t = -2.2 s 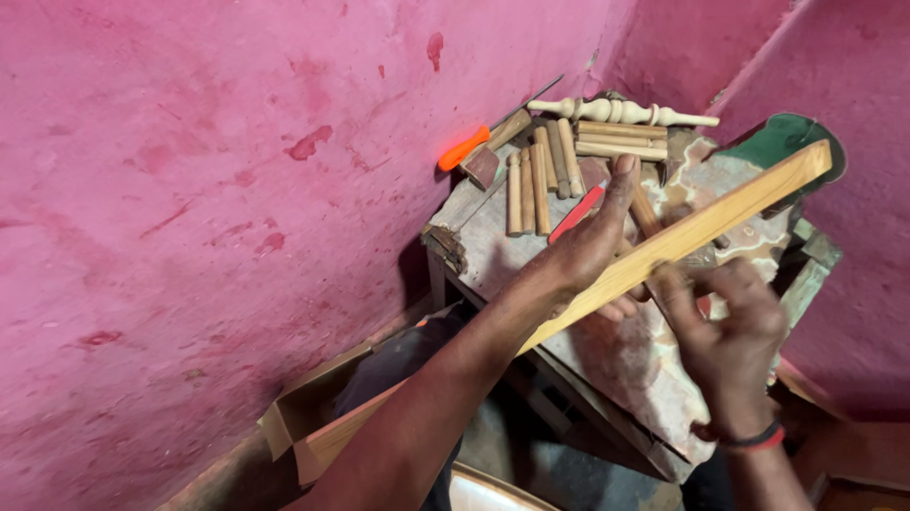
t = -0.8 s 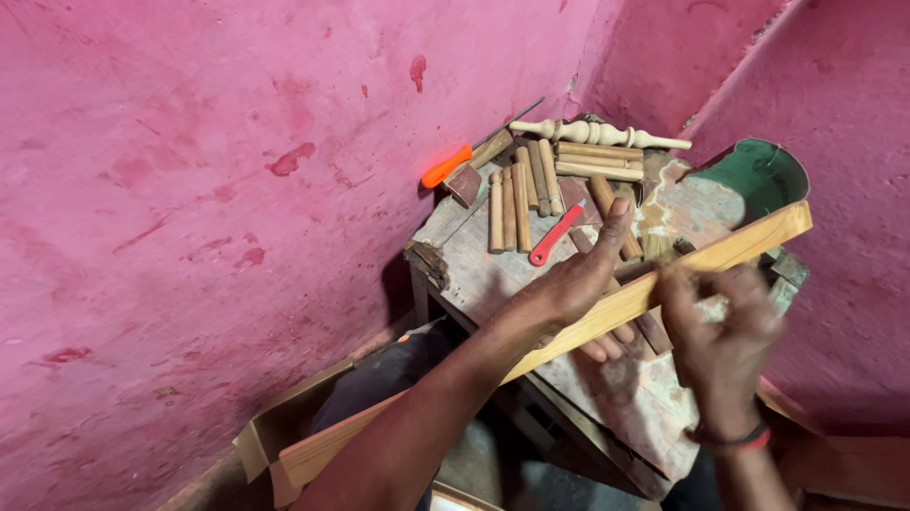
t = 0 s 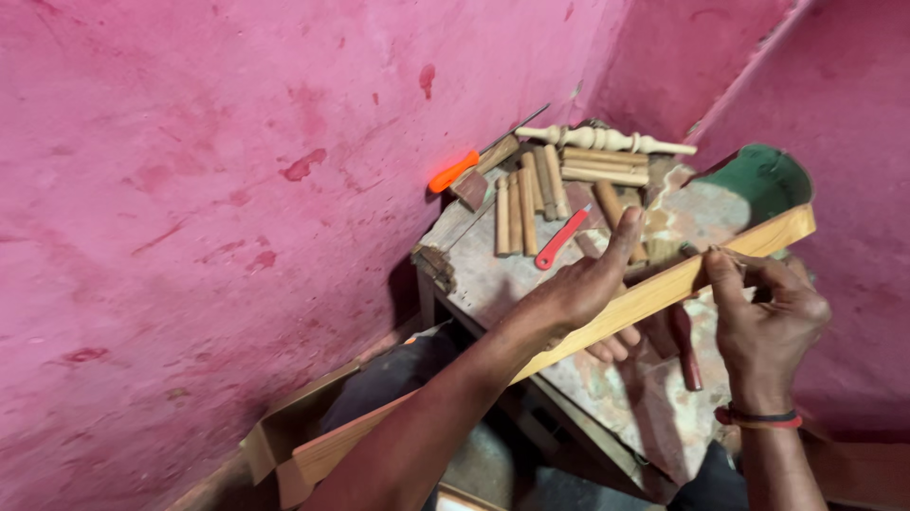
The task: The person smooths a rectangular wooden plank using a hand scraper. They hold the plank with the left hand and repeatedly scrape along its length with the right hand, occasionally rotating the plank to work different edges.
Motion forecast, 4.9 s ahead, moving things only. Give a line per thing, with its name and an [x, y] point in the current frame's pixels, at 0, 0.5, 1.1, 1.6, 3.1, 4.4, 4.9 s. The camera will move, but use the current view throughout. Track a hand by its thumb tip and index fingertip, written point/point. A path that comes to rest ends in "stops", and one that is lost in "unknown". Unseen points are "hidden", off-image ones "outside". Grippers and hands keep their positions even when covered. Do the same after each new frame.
long wooden plank: [574, 342] [582, 303] [631, 246] [631, 220] [541, 341] [543, 338] [552, 342]
small hand scraper: [731, 260] [728, 301] [726, 251] [669, 230] [709, 299] [711, 211] [700, 222]
left hand: [628, 219]/[635, 289] [642, 276]/[631, 275] [657, 234]/[642, 244] [638, 214]/[623, 231] [650, 238]/[649, 262] [605, 167]/[653, 250] [610, 187]/[656, 262]
right hand: [719, 261]/[723, 263] [754, 288]/[735, 287] [755, 239]/[730, 227] [678, 210]/[670, 201] [704, 316]/[697, 264] [699, 215]/[711, 202] [698, 238]/[708, 211]

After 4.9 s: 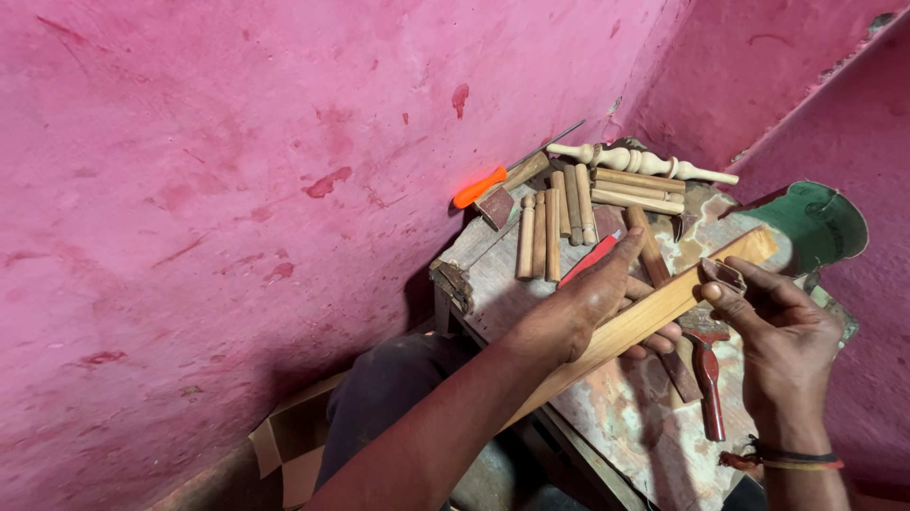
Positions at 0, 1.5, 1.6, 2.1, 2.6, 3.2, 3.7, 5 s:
long wooden plank: [557, 379] [553, 389] [556, 390] [554, 389] [542, 385] [547, 373] [542, 381] [539, 375]
small hand scraper: [722, 275] [663, 329] [686, 320] [721, 289] [655, 326] [652, 315] [662, 299] [587, 356]
left hand: [631, 229]/[672, 307] [617, 226]/[677, 318] [621, 229]/[675, 317] [611, 216]/[678, 311] [594, 211]/[667, 304] [590, 204]/[661, 292] [590, 209]/[649, 295] [577, 197]/[658, 297]
right hand: [719, 292]/[732, 264] [668, 333]/[677, 325] [679, 321]/[688, 315] [710, 293]/[722, 285] [649, 320]/[654, 315] [636, 327]/[641, 316] [652, 308]/[658, 298] [597, 356]/[601, 342]

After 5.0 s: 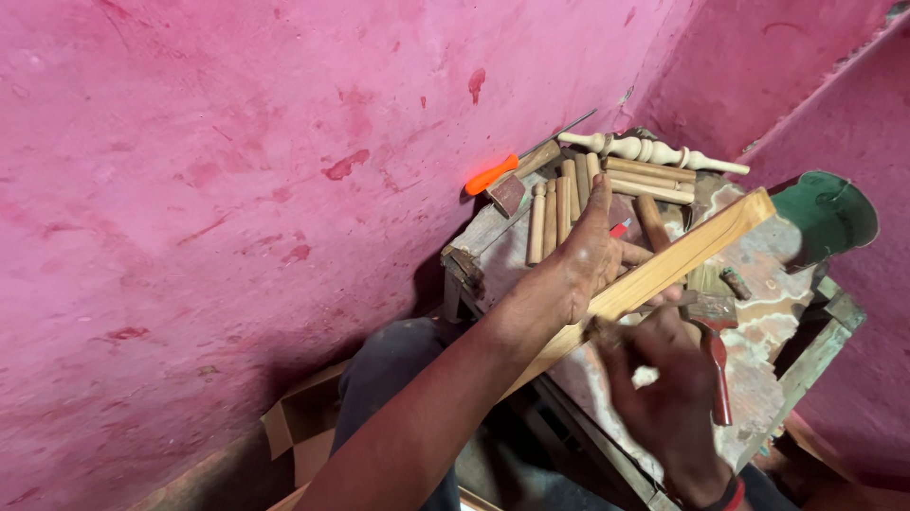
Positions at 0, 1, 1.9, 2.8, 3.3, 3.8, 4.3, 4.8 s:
small hand scraper: [603, 331] [674, 274] [633, 307] [595, 334] [615, 325] [669, 287] [674, 280] [643, 299]
left hand: [595, 176]/[672, 277] [607, 169]/[657, 254] [590, 176]/[672, 274] [587, 172]/[669, 267] [582, 175]/[667, 271] [583, 180]/[664, 268] [582, 178]/[663, 266] [575, 183]/[661, 269]
right hand: [613, 331]/[617, 317] [662, 280]/[672, 271] [627, 305]/[636, 299] [599, 341]/[605, 327] [611, 332]/[620, 321] [645, 288]/[659, 290] [664, 284]/[674, 284] [636, 297]/[645, 297]

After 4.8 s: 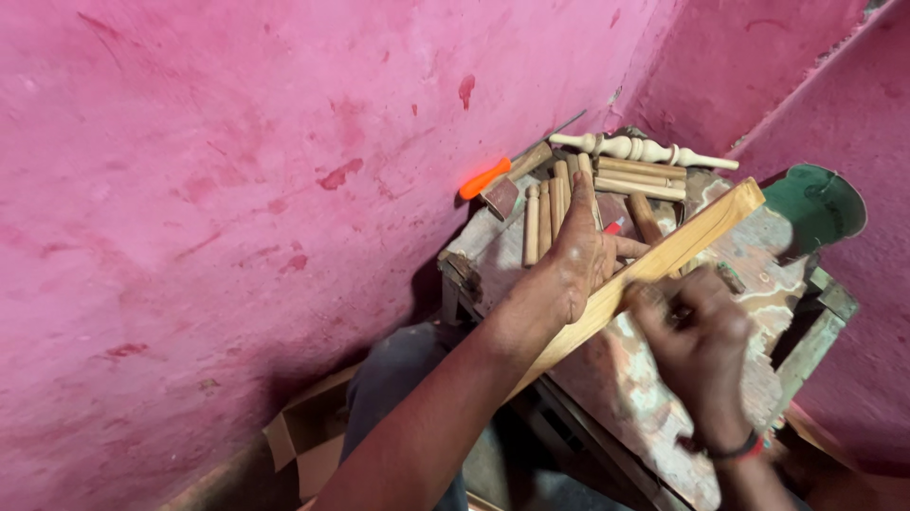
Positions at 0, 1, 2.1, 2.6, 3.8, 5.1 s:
long wooden plank: [547, 358] [550, 356] [554, 354] [558, 354] [560, 353] [565, 347]
small hand scraper: [644, 292] [587, 343] [672, 275] [657, 308] [659, 289] [690, 264]
left hand: [569, 177]/[660, 260] [571, 167]/[680, 262] [582, 173]/[672, 260] [588, 177]/[678, 261] [590, 176]/[676, 262] [599, 171]/[676, 253]
right hand: [636, 291]/[646, 290] [586, 347]/[602, 334] [670, 274]/[680, 276] [656, 295]/[667, 291] [666, 291]/[676, 288] [682, 275]/[695, 272]

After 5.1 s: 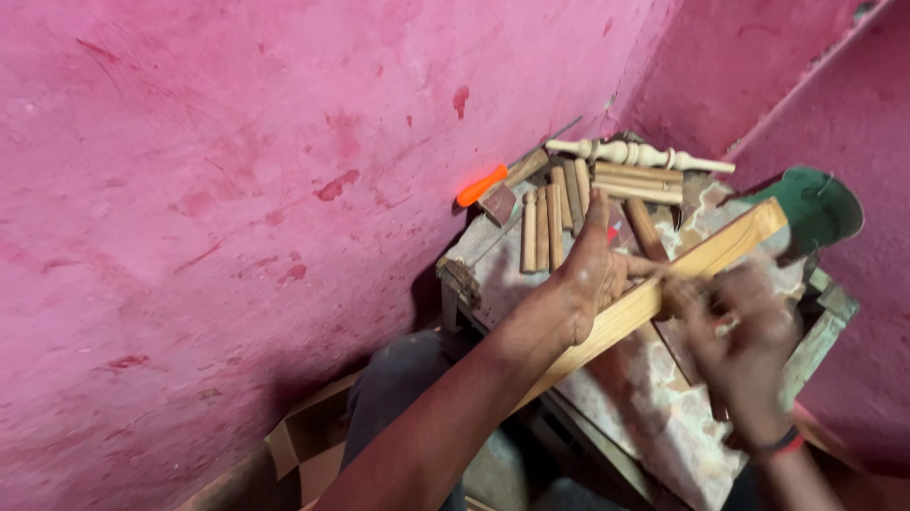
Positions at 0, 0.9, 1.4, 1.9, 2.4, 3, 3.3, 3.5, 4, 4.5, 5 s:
small hand scraper: [681, 285] [676, 284] [682, 283] [693, 275] [686, 273] [644, 306] [684, 282] [627, 328] [664, 300] [701, 273] [680, 279]
left hand: [592, 196]/[669, 274] [585, 198]/[679, 283] [582, 199]/[666, 278] [580, 196]/[666, 278] [578, 191]/[665, 283] [579, 200]/[664, 285] [578, 197]/[668, 283] [580, 188]/[671, 274] [581, 186]/[666, 267] [585, 190]/[659, 266] [567, 186]/[659, 274]
right hand: [674, 295]/[686, 293] [670, 287]/[678, 279] [665, 291]/[686, 295] [682, 280]/[693, 291] [677, 276]/[686, 288] [650, 306]/[661, 309] [683, 283]/[698, 296] [636, 333]/[651, 335] [661, 301]/[677, 305] [692, 280]/[698, 284] [674, 291]/[692, 304]

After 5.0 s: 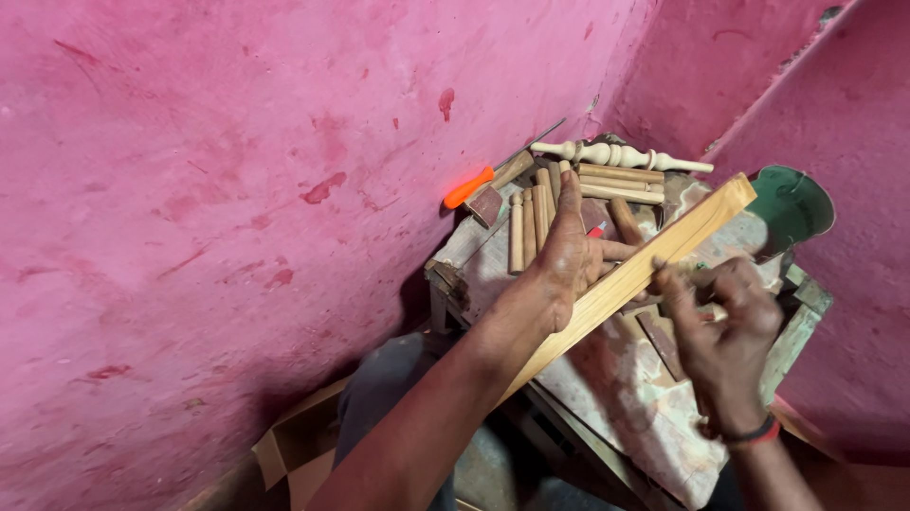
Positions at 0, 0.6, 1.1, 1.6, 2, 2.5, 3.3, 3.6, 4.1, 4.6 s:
long wooden plank: [545, 355] [553, 352] [554, 354] [550, 362] [549, 363] [563, 353] [557, 359] [554, 365] [545, 370] [545, 364]
small hand scraper: [671, 268] [616, 325] [637, 305] [672, 275] [664, 283] [746, 249] [693, 272] [674, 283] [658, 305] [588, 347]
left hand: [555, 179]/[650, 264] [564, 177]/[659, 264] [559, 182]/[658, 266] [563, 187]/[656, 268] [563, 190]/[651, 270] [630, 197]/[669, 272] [642, 211]/[670, 280] [619, 204]/[660, 280] [596, 204]/[643, 260] [590, 188]/[649, 267]
right hand: [666, 280]/[684, 293] [623, 337]/[641, 341] [641, 316]/[657, 319] [659, 283]/[678, 298] [655, 289]/[675, 302] [734, 246]/[731, 250] [668, 285]/[672, 284] [655, 292]/[662, 281] [640, 304]/[643, 297] [579, 357]/[597, 355]

